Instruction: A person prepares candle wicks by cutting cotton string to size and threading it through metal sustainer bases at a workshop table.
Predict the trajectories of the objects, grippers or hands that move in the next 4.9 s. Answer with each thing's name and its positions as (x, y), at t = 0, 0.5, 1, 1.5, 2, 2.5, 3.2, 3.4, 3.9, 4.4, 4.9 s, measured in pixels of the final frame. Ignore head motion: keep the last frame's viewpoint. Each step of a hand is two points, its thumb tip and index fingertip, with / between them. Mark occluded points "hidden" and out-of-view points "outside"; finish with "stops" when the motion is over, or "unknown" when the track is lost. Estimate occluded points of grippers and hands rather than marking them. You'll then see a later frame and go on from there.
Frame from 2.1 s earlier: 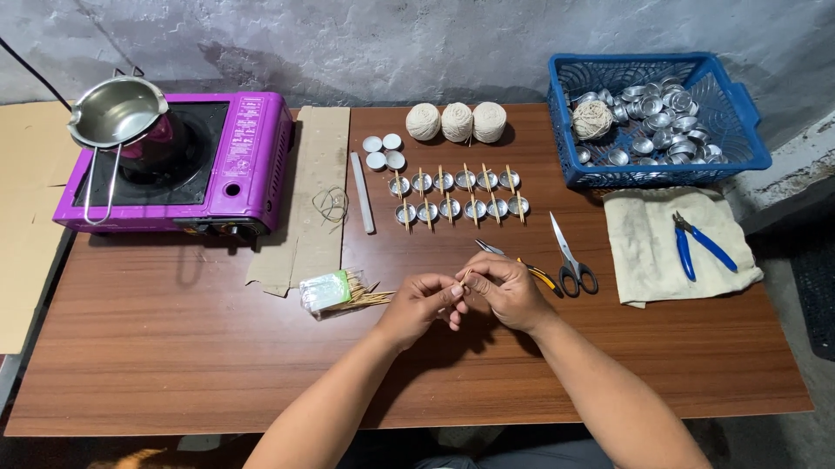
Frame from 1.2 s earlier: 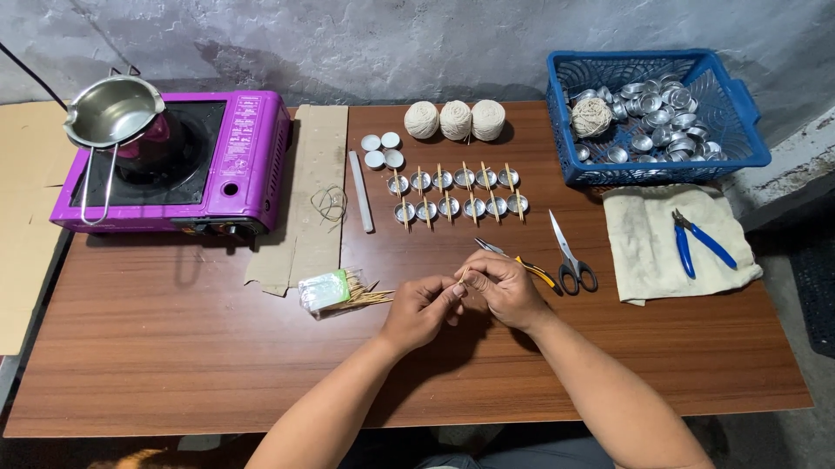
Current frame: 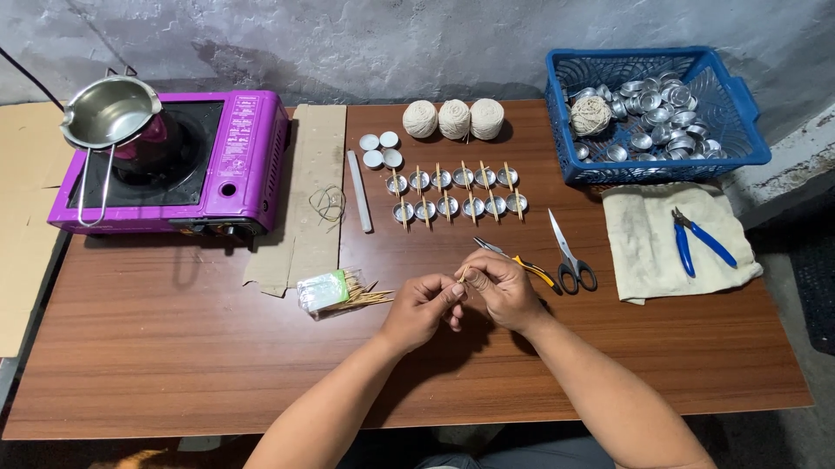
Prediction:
small wooden stick wick holder: (461, 280) (461, 281) (456, 283) (437, 265) (441, 266) (451, 273) (454, 280) (455, 284) (462, 288) stops
thin coiled wick string: hidden hidden hidden (453, 299) (460, 289) (465, 291) (447, 269) (448, 273) hidden hidden hidden
left hand: (463, 285)/(463, 299) (463, 285)/(462, 301) (460, 289)/(463, 296) (438, 267)/(444, 286) (442, 271)/(445, 286) (451, 278)/(452, 286) (457, 285)/(461, 289) (460, 288)/(464, 291) (457, 296)/(458, 304) (458, 299)/(453, 311) (458, 298)/(453, 310)
right hand: (464, 268)/(458, 282) (463, 270)/(458, 283) (460, 273)/(456, 281) (468, 308)/(464, 297) (470, 287)/(461, 283) (463, 281)/(461, 259) (460, 281)/(455, 270) (460, 286)/(452, 276) (464, 297)/(454, 285) (462, 307)/(458, 295) (461, 302)/(461, 297)

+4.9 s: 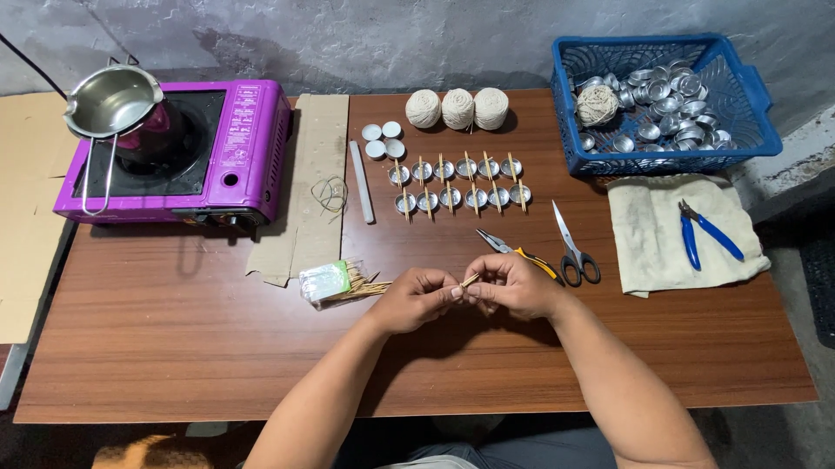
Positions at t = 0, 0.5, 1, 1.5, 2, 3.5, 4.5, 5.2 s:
small wooden stick wick holder: (467, 283) (465, 280) (465, 280) (458, 282) (455, 289) (460, 276) (451, 285) (464, 264)
left hand: (461, 289)/(456, 300) (459, 286)/(453, 299) (461, 286)/(459, 298) (452, 277)/(451, 269) (448, 270)/(446, 261) (460, 283)/(459, 277) (451, 263)/(452, 265) (465, 281)/(462, 265)
right hand: (464, 293)/(464, 288) (464, 287)/(462, 284) (466, 286)/(463, 287) (458, 286)/(459, 292) (458, 287)/(457, 289) (467, 278)/(465, 280) (454, 284)/(455, 284) (471, 265)/(470, 266)

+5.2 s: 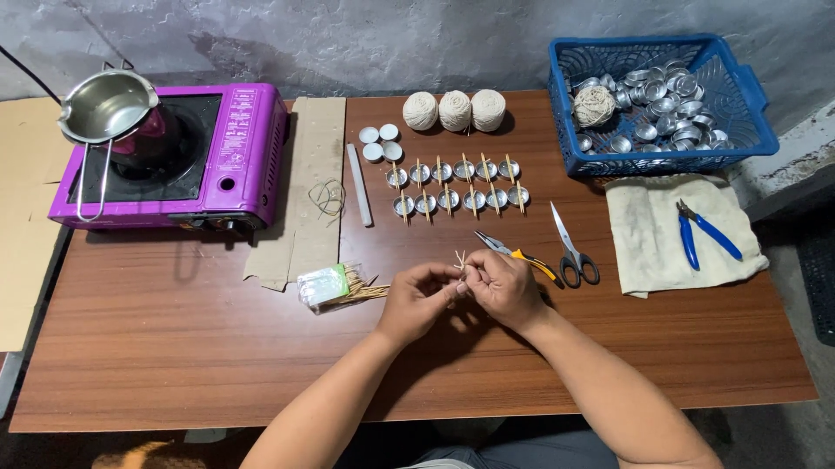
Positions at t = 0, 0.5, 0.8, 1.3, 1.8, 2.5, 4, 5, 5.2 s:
small wooden stick wick holder: (462, 266) (457, 276) (459, 285) (455, 272) (453, 285) (457, 270) (447, 281) (453, 272) (454, 272)
thin coiled wick string: hidden (467, 304) (469, 316) (462, 305) (454, 302) hidden (445, 306) hidden hidden
left hand: (463, 283)/(460, 266) (458, 284)/(456, 276) (442, 276)/(452, 277) (437, 269)/(431, 242) (456, 271)/(453, 270) (462, 283)/(462, 288) (453, 268)/(453, 267) (458, 286)/(451, 274) (456, 288)/(445, 272)
right hand: (470, 266)/(468, 267) (463, 276)/(464, 280) (458, 283)/(456, 286) (457, 280)/(456, 278) (457, 284)/(457, 287) (463, 270)/(465, 274) (455, 279)/(457, 283) (458, 272)/(462, 276) (457, 273)/(461, 277)

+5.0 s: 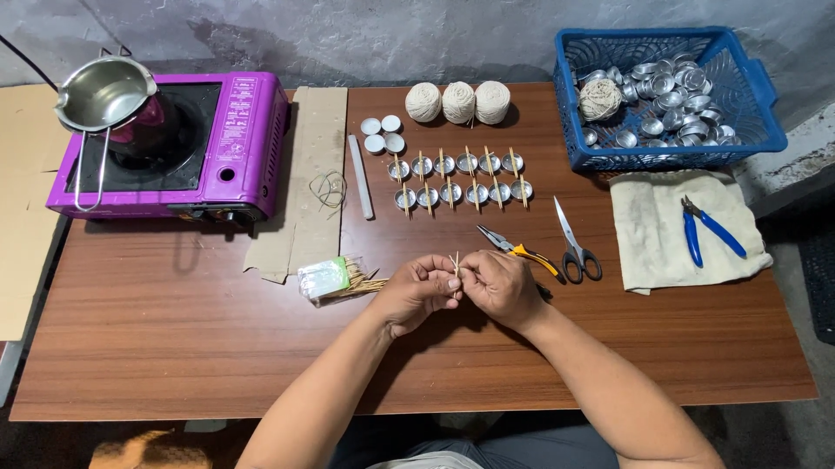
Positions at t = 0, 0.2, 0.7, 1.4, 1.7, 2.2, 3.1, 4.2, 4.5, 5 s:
thin coiled wick string: hidden hidden (466, 315) (470, 299) (449, 299) (452, 302) hidden (485, 313) (468, 308) (470, 300)
left hand: (461, 281)/(454, 269) (459, 283)/(448, 268) (438, 283)/(429, 282) (438, 259)/(434, 250) (448, 262)/(450, 258) (455, 270)/(453, 265) (456, 279)/(459, 269) (444, 274)/(452, 274) (452, 273)/(454, 267) (455, 274)/(456, 266)
right hand: (462, 268)/(466, 272) (461, 268)/(465, 273) (458, 281)/(455, 284) (466, 271)/(463, 271) (455, 274)/(455, 276) (457, 276)/(459, 279) (464, 268)/(466, 267) (456, 275)/(457, 279) (456, 268)/(454, 269) (459, 269)/(459, 266)

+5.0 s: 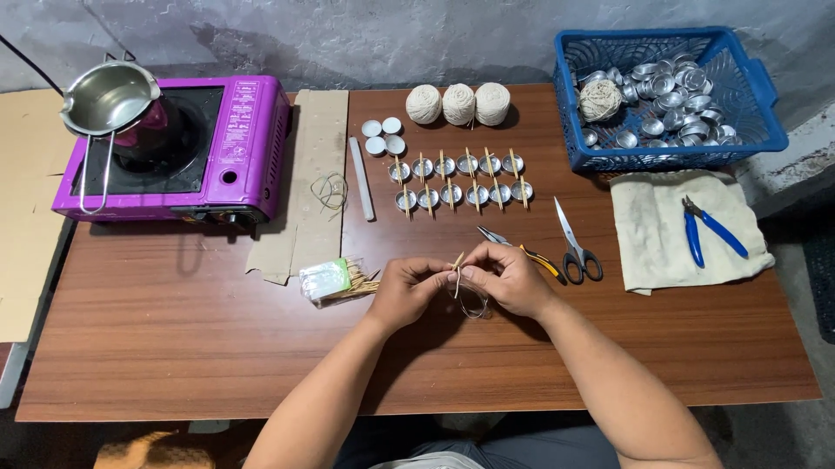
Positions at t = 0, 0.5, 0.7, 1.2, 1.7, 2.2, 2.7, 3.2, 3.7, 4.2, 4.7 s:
black-handled scissors: (575, 248) (575, 248) (575, 248) (575, 248) (575, 248) (575, 248) (573, 246) (579, 252) (574, 249) (501, 306) (484, 323)
right hand: (461, 270)/(461, 267) (457, 275)/(459, 270) (461, 273)/(461, 270) (461, 272)/(457, 269) (460, 279)/(461, 276) (452, 287)/(460, 285) (577, 258)/(578, 237) (588, 272)/(593, 250) (589, 271)/(579, 245) (512, 337)/(487, 309) (500, 343)/(471, 335)

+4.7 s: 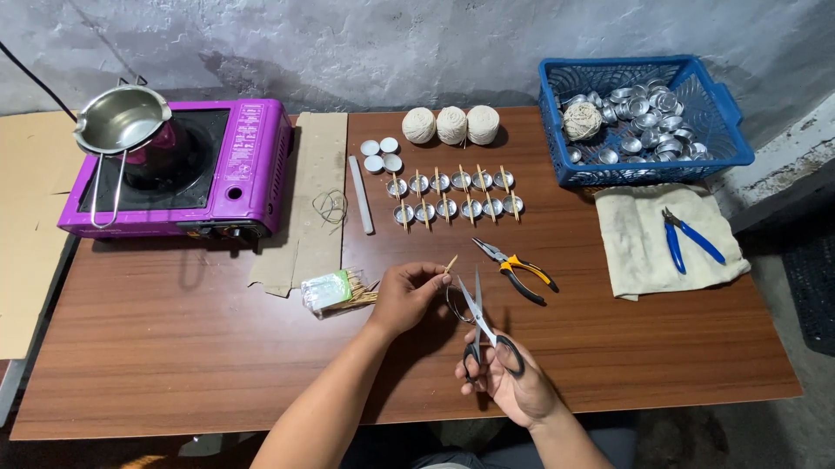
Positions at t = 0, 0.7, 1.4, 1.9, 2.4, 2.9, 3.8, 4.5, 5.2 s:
black-handled scissors: (481, 327) (471, 318) (471, 313) (467, 313) (522, 291) (577, 275) stops
small wooden stick wick holder: (449, 267) (452, 271) (453, 272) (454, 272) (439, 261) (441, 260) (452, 269) (459, 282) (455, 272)
left hand: (449, 279)/(451, 276) (451, 281)/(451, 283) (452, 282)/(452, 284) (451, 283)/(451, 282) (442, 271)/(442, 270) (447, 271)/(445, 269) (454, 277)/(450, 272) (463, 295)/(461, 293) (458, 286)/(458, 283)
right hand: (497, 346)/(469, 340) (476, 329)/(456, 326) (475, 322)/(457, 325) (467, 328)/(455, 326) (514, 324)/(512, 306) (582, 301)/(588, 292) (453, 275)/(449, 270) (455, 284)/(455, 289) (457, 280)/(455, 281)

